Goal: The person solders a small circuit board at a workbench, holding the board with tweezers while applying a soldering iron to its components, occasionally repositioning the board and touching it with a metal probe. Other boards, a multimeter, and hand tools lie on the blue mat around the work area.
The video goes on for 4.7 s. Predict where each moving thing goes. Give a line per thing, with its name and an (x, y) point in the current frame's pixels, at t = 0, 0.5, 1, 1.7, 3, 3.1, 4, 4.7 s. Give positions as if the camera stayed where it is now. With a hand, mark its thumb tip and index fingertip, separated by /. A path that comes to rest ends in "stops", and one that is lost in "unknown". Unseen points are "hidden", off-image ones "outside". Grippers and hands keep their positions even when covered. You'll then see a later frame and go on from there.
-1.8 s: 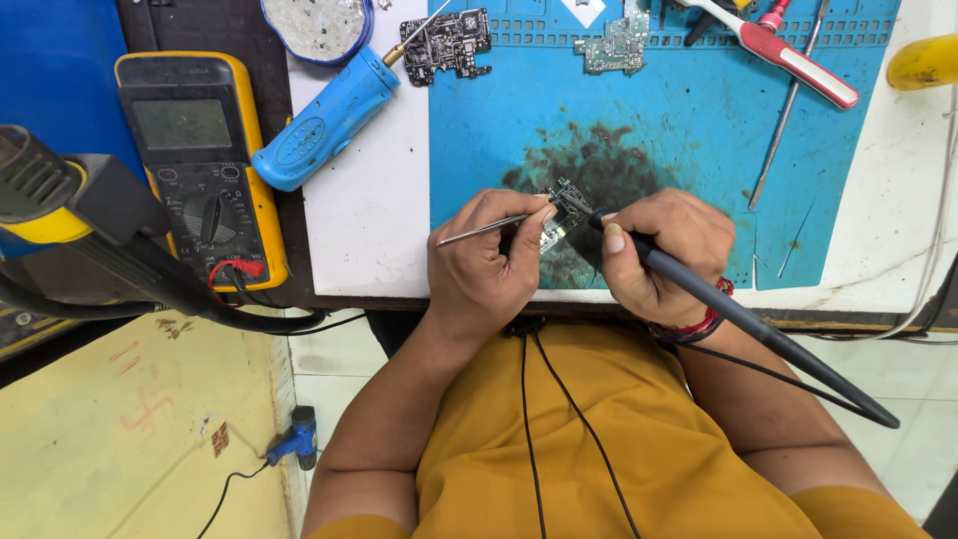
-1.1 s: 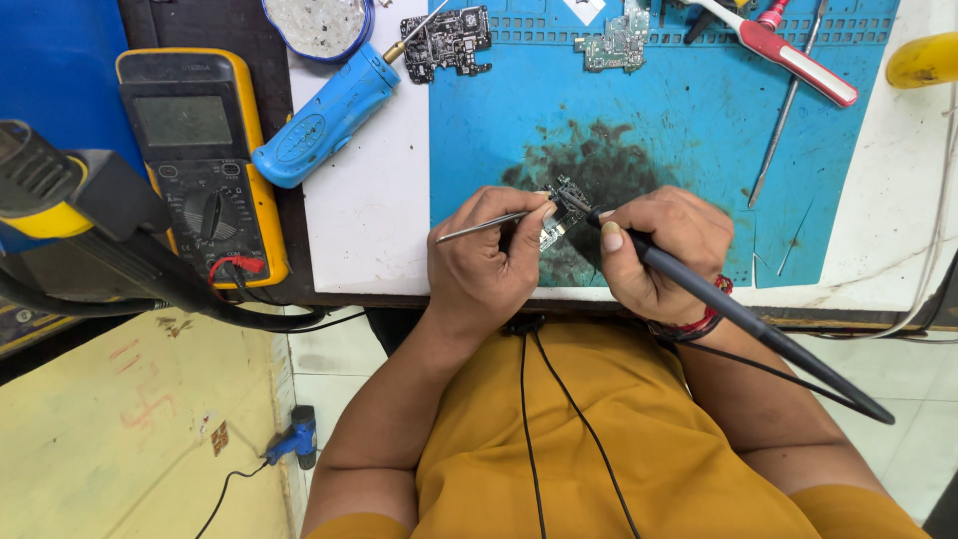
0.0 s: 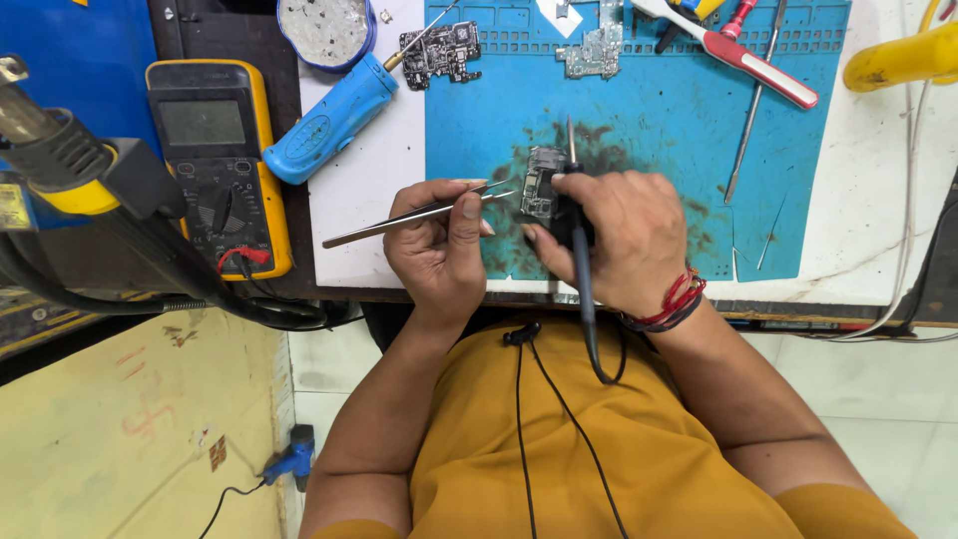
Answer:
metal tweezers: (418, 217) (422, 218) (459, 204) (476, 209) stops
dark gray soldering iron: (579, 244) (581, 229) (687, 258) (663, 276) (665, 275) (666, 276) (662, 273) (593, 219)
left hand: (472, 198)/(460, 187) (481, 201)/(468, 189) (524, 198)/(511, 194) (530, 199)/(517, 199) stops
right hand: (543, 228)/(562, 184) (542, 219)/(549, 164) (618, 217)/(628, 206) (599, 235)/(609, 238) (599, 235)/(609, 238) (599, 235)/(609, 238) (599, 228)/(608, 231) (567, 208)/(566, 160)

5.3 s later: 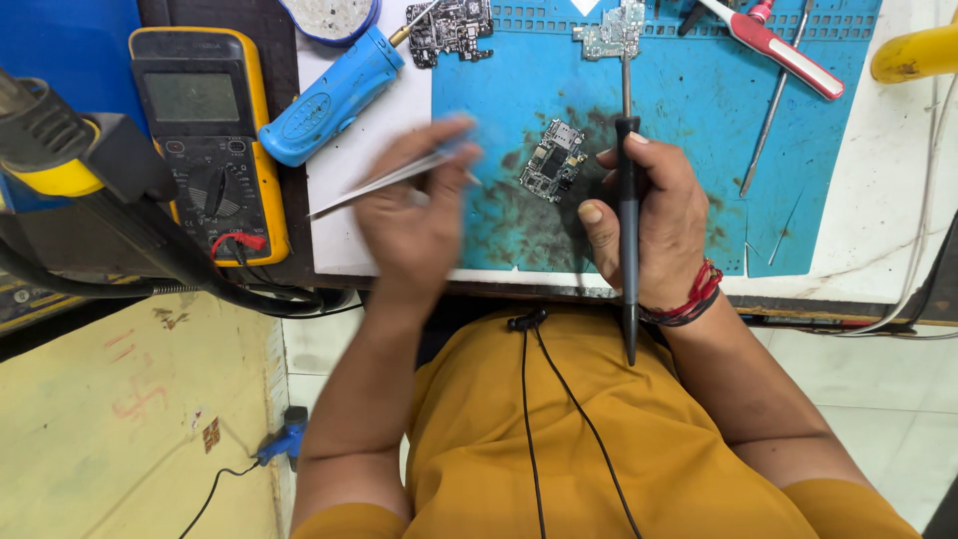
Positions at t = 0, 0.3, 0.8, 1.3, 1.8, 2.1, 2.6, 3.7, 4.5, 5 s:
metal tweezers: (392, 178) (206, 35) (219, 3) (227, 4) (215, 47) (434, 160) (472, 171) (482, 164) stops
dark gray soldering iron: (629, 202) (623, 209) (618, 215) (620, 218) (629, 209) (698, 216) (696, 255) (679, 258) stops
left hand: (474, 151)/(464, 126) outside outside/(305, 12) outside/(311, 13) outside (517, 154)/(511, 148) (542, 167)/(533, 167) (540, 166)/(532, 168) unknown
right hand: (580, 194)/(631, 137) (581, 194)/(620, 143) (572, 202)/(605, 149) (570, 204)/(605, 147) (591, 187)/(626, 152) (650, 193)/(666, 168) (639, 212)/(648, 213) (615, 217)/(630, 218) stops

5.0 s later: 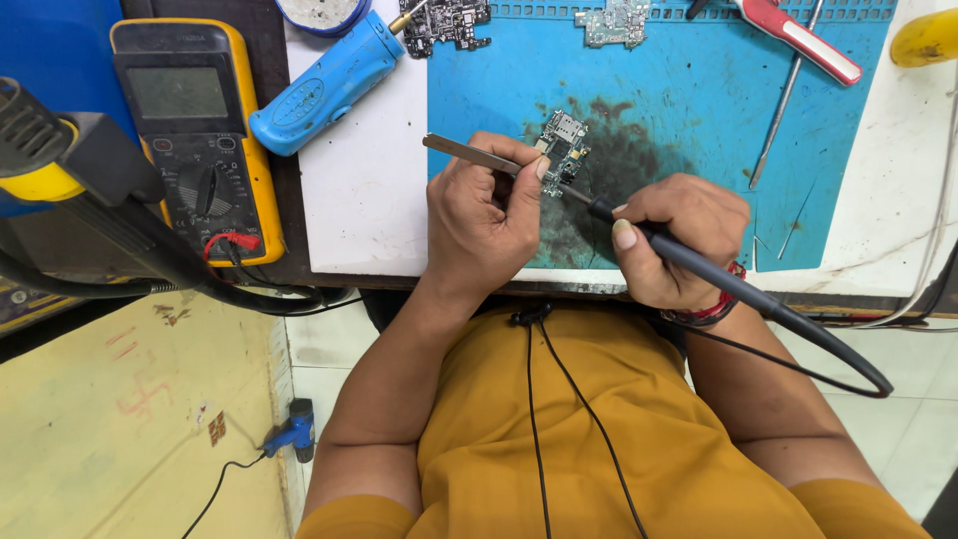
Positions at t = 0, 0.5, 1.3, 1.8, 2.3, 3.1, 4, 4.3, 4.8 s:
dark gray soldering iron: (683, 256) (684, 255) (622, 231) (670, 238) (684, 256) (674, 262) stops
right hand: (620, 215)/(632, 216) (620, 215)/(633, 215) (575, 196)/(583, 164) (609, 190)/(635, 168) (620, 206)/(633, 198) (609, 217)/(624, 212) stops

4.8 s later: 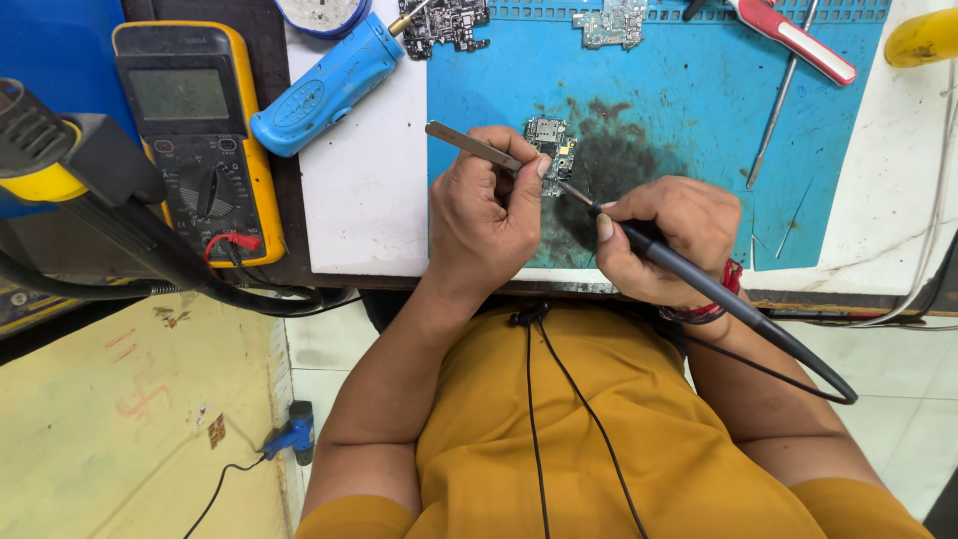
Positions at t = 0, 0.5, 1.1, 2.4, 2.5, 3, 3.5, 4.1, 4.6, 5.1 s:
dark gray soldering iron: (671, 262) (671, 263) (666, 262) (667, 262) (667, 264) (666, 263) (678, 239) (689, 252) stops
right hand: (606, 218)/(621, 213) (606, 219)/(621, 214) (604, 219)/(618, 215) (606, 219)/(619, 214) (606, 220)/(620, 215) (606, 218)/(620, 213) (614, 193)/(646, 176) (614, 203)/(627, 208) stops

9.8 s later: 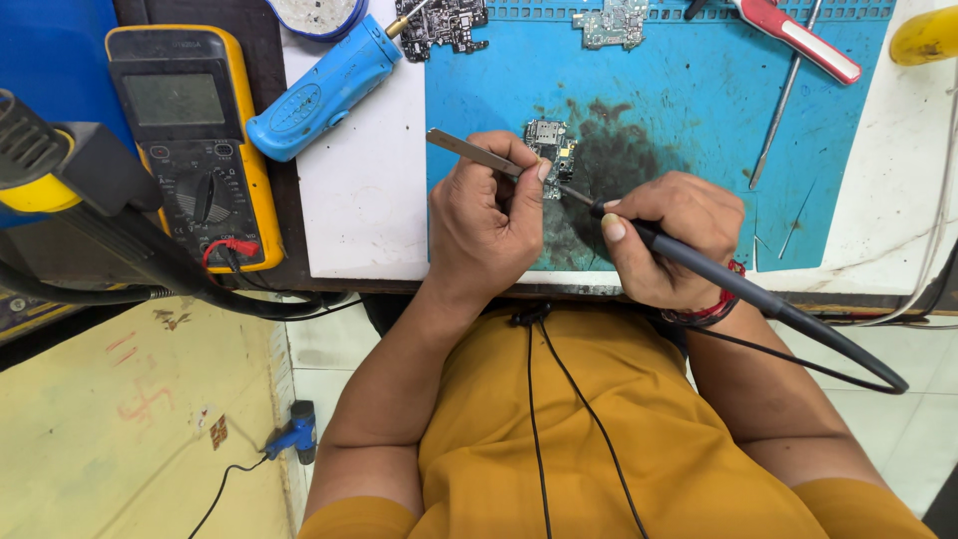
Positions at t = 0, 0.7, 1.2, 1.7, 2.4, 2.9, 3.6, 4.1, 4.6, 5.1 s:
metal tweezers: (484, 157) (484, 158) (484, 155) (483, 157) (484, 156) (483, 156) (484, 157) (458, 149) (446, 128) (418, 158)
dark gray soldering iron: (683, 256) (683, 258) (683, 257) (682, 258) (681, 256) (682, 256) (681, 257) (645, 229) (589, 187) (588, 216)
left hand: (542, 161)/(529, 159) (543, 161)/(530, 160) (543, 161)/(530, 160) (542, 162)/(529, 162) (542, 162)/(529, 162) (543, 162)/(530, 162) (543, 162)/(530, 162) (531, 150)/(509, 141) (491, 132)/(471, 115) (468, 145)/(444, 132)
right hand: (612, 211)/(626, 213) (612, 212)/(627, 215) (612, 212)/(627, 215) (610, 210)/(627, 215) (612, 211)/(627, 213) (612, 210)/(628, 212) (613, 208)/(626, 212) (598, 184)/(609, 158) (524, 194)/(578, 108) (578, 200)/(552, 144)

